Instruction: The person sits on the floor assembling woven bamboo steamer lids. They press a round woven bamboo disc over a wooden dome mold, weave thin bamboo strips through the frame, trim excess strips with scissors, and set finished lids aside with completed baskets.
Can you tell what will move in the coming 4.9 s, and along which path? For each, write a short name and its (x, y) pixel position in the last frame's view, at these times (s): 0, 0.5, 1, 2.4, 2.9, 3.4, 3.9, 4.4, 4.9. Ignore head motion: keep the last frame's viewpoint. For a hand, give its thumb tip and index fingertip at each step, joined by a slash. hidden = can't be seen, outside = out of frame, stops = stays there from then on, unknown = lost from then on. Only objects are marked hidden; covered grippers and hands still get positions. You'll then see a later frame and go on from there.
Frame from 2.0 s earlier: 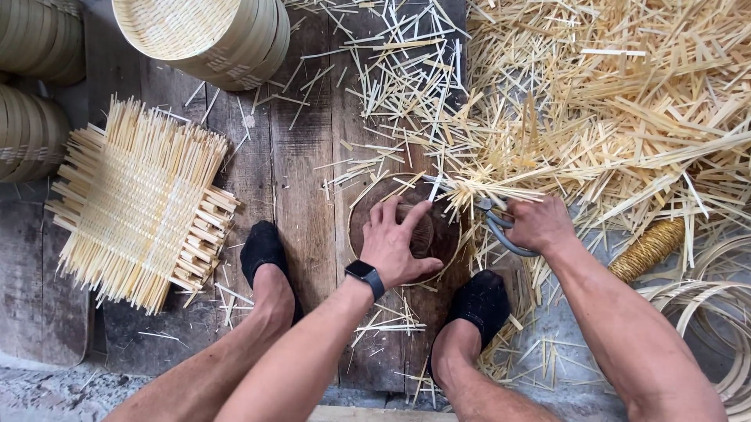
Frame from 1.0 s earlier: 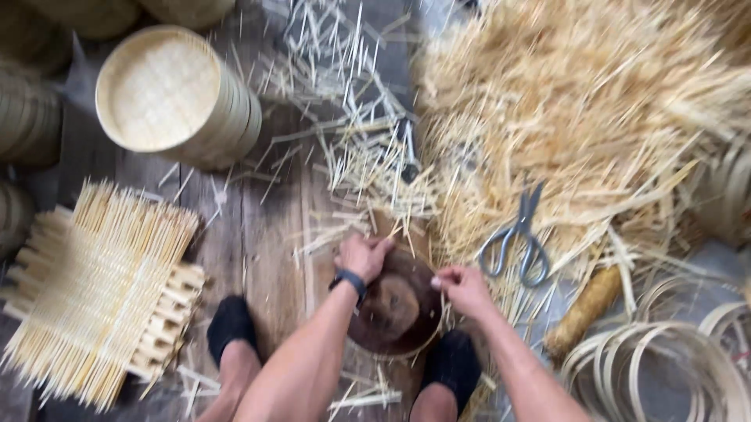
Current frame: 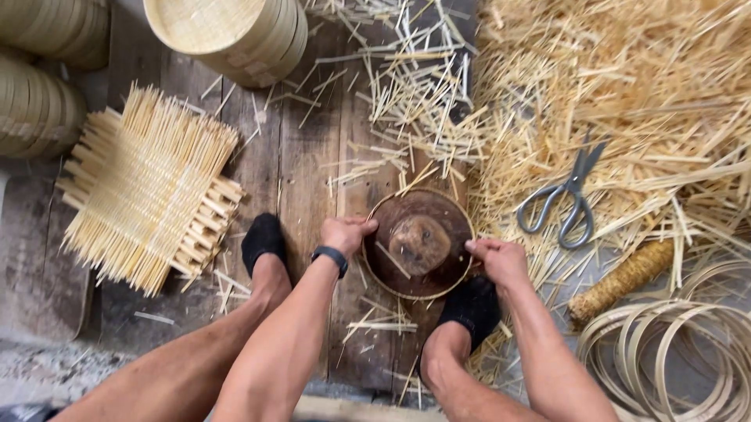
round dark wooden mold: (418, 244) (423, 218) (447, 224) (480, 240) (468, 236) (399, 238) (392, 216) (400, 218) (361, 243)
round woven bamboo lid: (418, 244) (423, 219) (428, 207) outside outside (174, 11) stops
square woven bamboo mat: (149, 190) (149, 190) (149, 190) (149, 190) (149, 190) (149, 190) (149, 185) (142, 168) (210, 126)
left hand: (374, 225)/(367, 222) (390, 249)/(397, 248) (414, 235)/(404, 209) (219, 43)/(234, 33) (220, 52)/(235, 36) (389, 213)/(393, 219) (211, 211)/(220, 189) (139, 188)/(138, 183) (258, 235)/(286, 219)
right hand: (467, 245)/(469, 245) (461, 251)/(460, 254) (439, 249)/(471, 216) (535, 268)/(525, 228) (523, 265)/(527, 232) (485, 237)/(450, 220) (475, 245)/(463, 251) (487, 242)/(473, 248) (512, 223)/(480, 211)

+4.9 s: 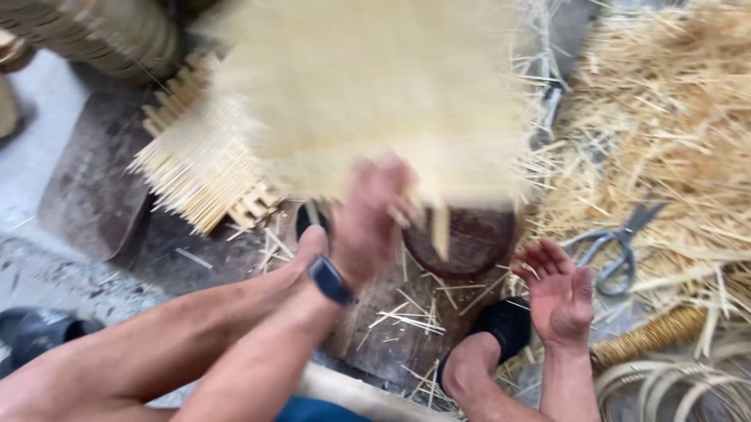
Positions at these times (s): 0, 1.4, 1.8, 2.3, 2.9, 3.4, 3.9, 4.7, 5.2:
square woven bamboo mat: (375, 94) (500, 217) (495, 219) (495, 219) (495, 219) (495, 219) (495, 219) (495, 219) (503, 192)
thin bamboo hoop: hidden outside (631, 246) (551, 224) (530, 239) (477, 219) (476, 218) (477, 223) (491, 221)
left hand: (370, 201)/(394, 195) (468, 284)/(502, 237) (541, 157)/(557, 181) (476, 147)/(480, 166) (466, 177)/(468, 181) (420, 189)/(429, 175) (424, 196)/(421, 190) (424, 199)/(424, 193) (501, 176)/(503, 170)
right hand: (578, 264)/(544, 245) outside (669, 371)/(660, 338) (661, 223)/(617, 254) (612, 245)/(608, 236) (536, 236)/(541, 225) (535, 233)/(540, 228) (537, 236)/(544, 230) (434, 267)/(454, 222)

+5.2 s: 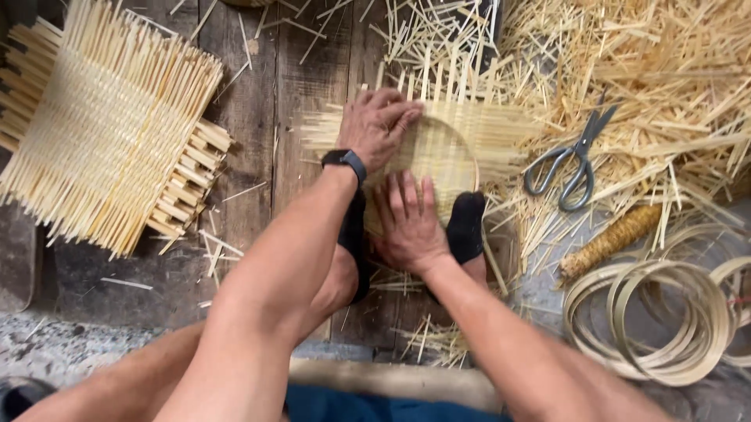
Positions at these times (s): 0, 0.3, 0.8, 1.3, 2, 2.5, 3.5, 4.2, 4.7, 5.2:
metal scissors: (576, 155) (576, 155) (576, 155) (576, 155) (549, 179) (507, 201) (500, 186) (497, 176) (496, 173) (488, 165)
round dark wooden mold: hidden hidden hidden hidden (404, 173) (419, 177) (422, 190) (417, 175) (413, 176) (418, 187)
square woven bamboo mat: (417, 164) (422, 161) (418, 177) (482, 167) (458, 161) (467, 173) (480, 184) (481, 166) (467, 166) (474, 175)
thin bamboo hoop: (419, 176) (415, 195) (406, 192) (432, 156) (404, 176) (417, 181) (420, 193) (415, 177) (413, 177) (417, 187)
left hand: (418, 123)/(420, 114) (415, 135)/(419, 132) (421, 136)/(408, 134) (427, 167)/(420, 150) (419, 195)/(414, 145) (443, 209)/(431, 150) (415, 219)/(446, 171) (434, 203)/(418, 144) (435, 208)/(419, 150) (424, 219)/(438, 165)
right hand: (371, 239)/(380, 187) (378, 232)/(386, 187) (451, 130)/(442, 146) (601, 205)/(601, 204) (515, 206)/(521, 205) (484, 219)/(509, 205) (503, 192)/(512, 193) (500, 190)/(509, 190) (492, 187)/(509, 185) (497, 180)/(507, 182)

